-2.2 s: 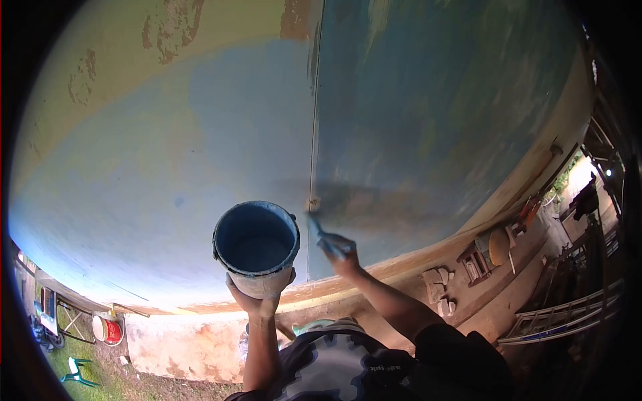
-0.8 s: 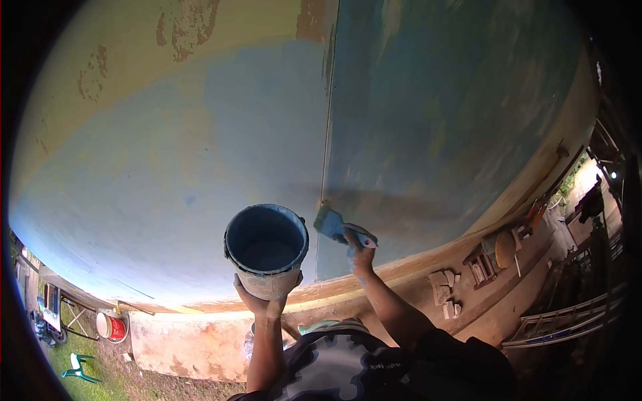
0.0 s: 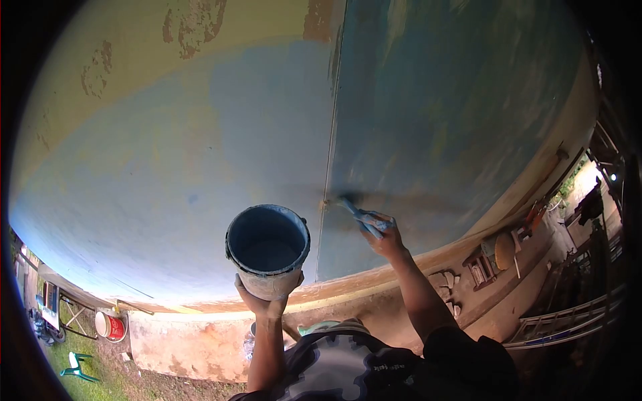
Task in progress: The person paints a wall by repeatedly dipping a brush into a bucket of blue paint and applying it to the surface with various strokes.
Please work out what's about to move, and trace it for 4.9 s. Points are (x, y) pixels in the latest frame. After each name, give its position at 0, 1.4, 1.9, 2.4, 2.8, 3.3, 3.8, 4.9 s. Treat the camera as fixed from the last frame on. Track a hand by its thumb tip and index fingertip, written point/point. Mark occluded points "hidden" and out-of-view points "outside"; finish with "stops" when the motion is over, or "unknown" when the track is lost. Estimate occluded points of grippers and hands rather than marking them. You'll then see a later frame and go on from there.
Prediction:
paint-stained plastic bucket: (268, 251) (265, 249) (264, 247) (262, 248) (259, 244) (255, 246) (274, 219) (304, 187)
blue paintbrush: (359, 215) (346, 234) (359, 180) (325, 209) (356, 52) (342, 133) (380, 97) (371, 97)
left hand: (238, 275)/(257, 253) (234, 273)/(254, 251) (237, 270)/(257, 250) (237, 272)/(252, 251) (234, 275)/(251, 249) (230, 278)/(250, 246) (223, 255)/(249, 214) (237, 212)/(270, 176)
right hand: (358, 229)/(356, 218) (345, 249)/(340, 242) (358, 199)/(350, 190) (333, 231)/(322, 219) (361, 101)/(343, 69) (349, 155)/(345, 150) (389, 127)/(368, 89) (388, 134)/(363, 106)

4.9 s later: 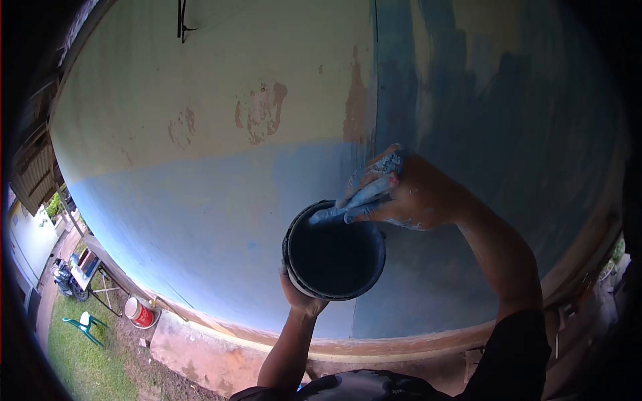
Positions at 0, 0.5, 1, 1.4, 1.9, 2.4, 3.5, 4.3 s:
paint-stained plastic bucket: (334, 252) (379, 211) (428, 195) (397, 162) (385, 81) (404, 90) (456, 104) (461, 146)
blue paintbrush: (351, 204) (410, 188) (486, 139) (464, 88) outside (461, 6) outside (534, 20)
left hand: (283, 259)/(310, 239) (332, 219)/(372, 204) (377, 204)/(416, 188) (348, 176)/(387, 151) (339, 104)/(380, 75) (345, 105)/(355, 85) (447, 114)/(420, 48) (446, 180)/(432, 104)
right hand: (358, 227)/(346, 209) (417, 211)/(406, 193) (492, 167)/(493, 147) (473, 110)/(460, 90) outside (459, 9)/(464, 0) (502, 4)/outside (529, 37)/(530, 25)

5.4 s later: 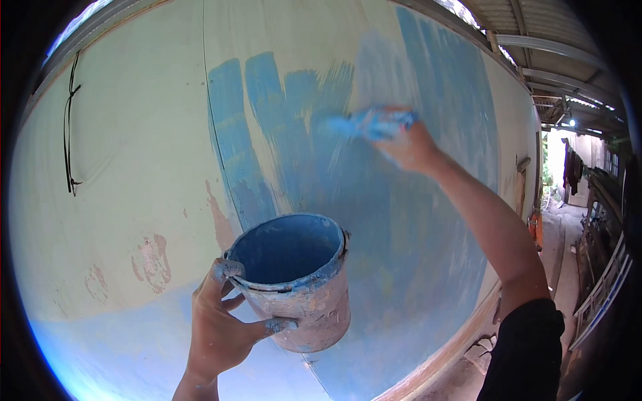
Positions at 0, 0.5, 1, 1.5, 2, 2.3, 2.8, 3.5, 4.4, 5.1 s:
paint-stained plastic bucket: (293, 282) (288, 284) (281, 284) (284, 287) (291, 284) (293, 283) (300, 274) (345, 234) (362, 222) (370, 230)
blue paintbrush: (363, 124) (319, 186) (307, 140) (363, 133) (368, 211) (376, 105) (393, 171) (410, 118) (437, 86) (423, 112)
left hand: (293, 319)/(255, 263) (286, 318)/(236, 270) (287, 314)/(234, 271) (286, 313)/(228, 269) (286, 314)/(233, 270) (289, 314)/(235, 270) (299, 313)/(244, 256) (342, 273)/(300, 215) (355, 255)/(310, 207) (367, 272)/(339, 225)
right hand: (371, 141)/(362, 131) (324, 193)/(315, 184) (322, 160)/(306, 148) (371, 154)/(361, 143) (379, 218)/(364, 211) (373, 137)/(366, 120) (408, 183)/(399, 171) (418, 130)/(414, 120) (431, 99)/(430, 90) (430, 121)/(417, 99)

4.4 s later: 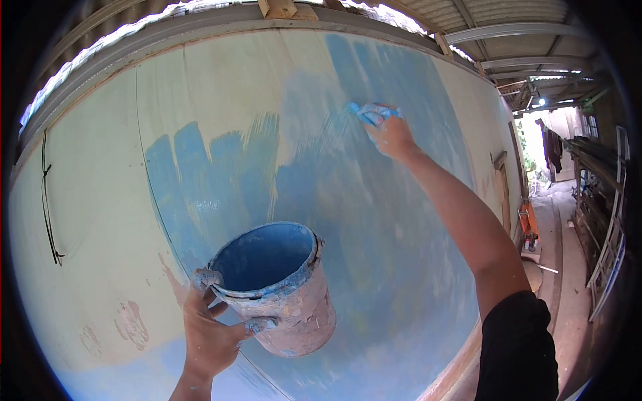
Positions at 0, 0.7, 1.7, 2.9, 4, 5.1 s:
paint-stained plastic bucket: (276, 289) (287, 294) (356, 325) (309, 311) (315, 181) (275, 189)
blue paintbrush: (366, 114) (308, 166) (364, 340) (325, 273) (311, 41) (284, 42)
left hand: (272, 321)/(224, 280) (293, 334)/(254, 293) (341, 367)/(327, 353) (313, 338)/(283, 299) (290, 173)/(271, 152) (247, 176)/(230, 155)
right hand: (362, 130)/(360, 120) (316, 174)/(300, 153) (368, 342)/(364, 337) (343, 275)/(324, 256) (316, 41)/(315, 39) (292, 42)/(299, 48)

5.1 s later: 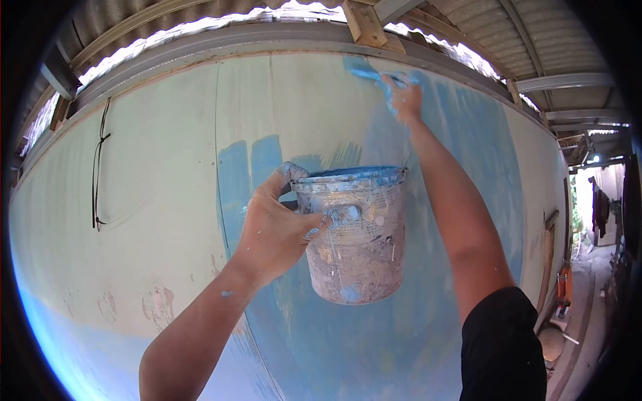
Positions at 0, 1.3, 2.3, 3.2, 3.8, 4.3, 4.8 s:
paint-stained plastic bucket: (353, 234) (405, 265) (399, 291) (396, 226) (386, 191) (386, 201) (385, 206)
blue paintbrush: (373, 76) (404, 159) (418, 186) (413, 93) (403, 75) (404, 64) (412, 59)
left hand: (328, 215)/(314, 189) (387, 259)/(376, 234) (384, 289)/(369, 263) (374, 202)/(361, 185) (359, 163)/(349, 150) (363, 172)/(350, 161) (361, 176)/(347, 166)
right hand: (381, 77)/(387, 84) (407, 151)/(414, 157) (426, 185)/(426, 186) (415, 95)/(416, 90) (405, 76)/(410, 77) (410, 57)/(414, 63) (413, 49)/(416, 57)

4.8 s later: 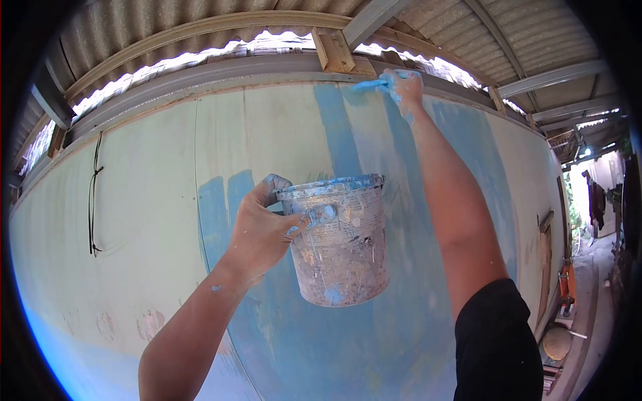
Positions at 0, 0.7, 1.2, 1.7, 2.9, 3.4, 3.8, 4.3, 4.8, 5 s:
paint-stained plastic bucket: (336, 240) (331, 247) (346, 259) (363, 296) (413, 397) (398, 389) (370, 374) (362, 349) (365, 252) (355, 227)
blue paintbrush: (378, 83) (371, 90) (387, 138) (392, 181) outside (408, 390) (400, 348) (383, 297) (394, 145) (385, 108)
left hand: (312, 213)/(299, 205) (306, 221)/(296, 209) (318, 237)/(309, 218) (347, 293)/(337, 267) outside outside (365, 397)/(353, 368) (349, 350)/(342, 322) (335, 223)/(331, 214) (322, 195)/(318, 190)
right hand: (378, 73)/(382, 81) (376, 73)/(378, 78) (393, 118)/(395, 118) (400, 174)/(399, 175) outside/(427, 400) (416, 397)/(413, 386) (415, 350)/(413, 336) (402, 304)/(399, 287) (409, 142)/(408, 136) (393, 106)/(393, 106)

